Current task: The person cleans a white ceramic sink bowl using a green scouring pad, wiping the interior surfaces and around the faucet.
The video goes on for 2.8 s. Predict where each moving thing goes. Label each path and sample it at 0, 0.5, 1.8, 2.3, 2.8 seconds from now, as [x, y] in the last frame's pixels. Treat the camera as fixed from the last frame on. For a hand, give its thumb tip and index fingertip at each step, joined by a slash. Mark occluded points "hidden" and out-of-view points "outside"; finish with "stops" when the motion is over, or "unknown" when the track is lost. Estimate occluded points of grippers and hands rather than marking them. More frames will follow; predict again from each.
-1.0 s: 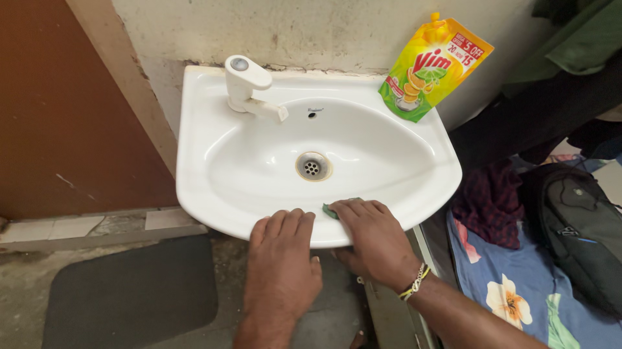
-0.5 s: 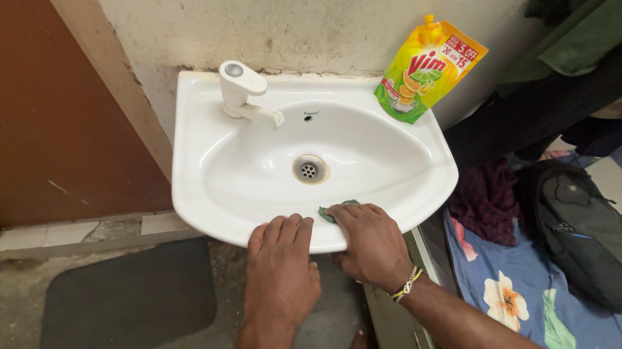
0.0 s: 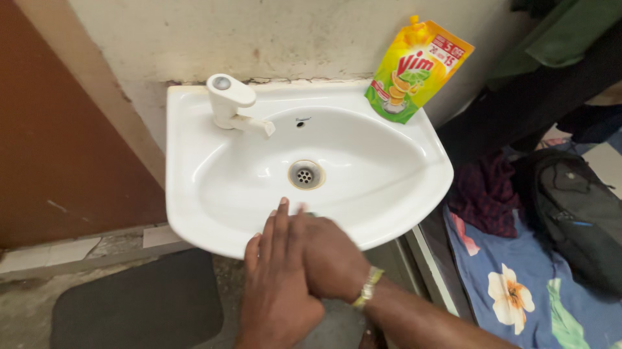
green scouring pad: [309, 215] [370, 197] [339, 212] [290, 227] [184, 195]
left hand: [302, 289]/[299, 198] [307, 285]/[304, 215] [304, 284]/[292, 211] [304, 279]/[298, 216] [226, 264]/[194, 196]
right hand: [300, 269]/[295, 240] [372, 246]/[358, 199] [342, 273]/[327, 215] [318, 265]/[304, 186] [351, 210]/[350, 198]

